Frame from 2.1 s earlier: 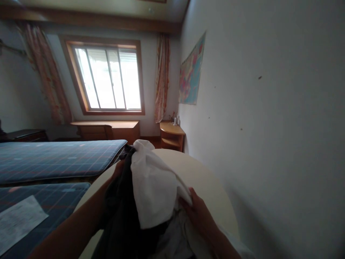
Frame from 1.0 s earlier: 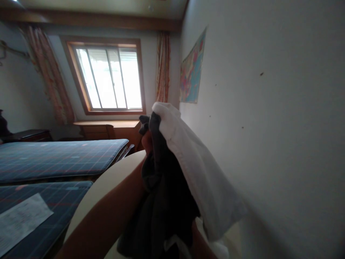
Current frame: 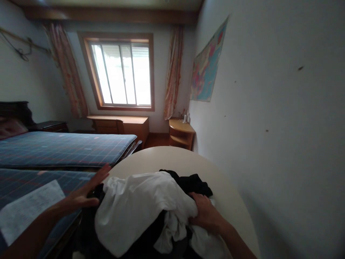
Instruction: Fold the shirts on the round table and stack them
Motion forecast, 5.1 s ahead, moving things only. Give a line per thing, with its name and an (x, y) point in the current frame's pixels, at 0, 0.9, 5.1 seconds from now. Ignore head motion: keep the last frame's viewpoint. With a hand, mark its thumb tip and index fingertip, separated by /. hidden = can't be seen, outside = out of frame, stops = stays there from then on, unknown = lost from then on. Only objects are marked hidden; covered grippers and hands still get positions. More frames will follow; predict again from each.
bundle of white and dark shirts: (146, 214) (141, 214) (132, 214)
right hand: (191, 222)/(188, 197) (197, 216)/(193, 205) (162, 208)/(159, 179)

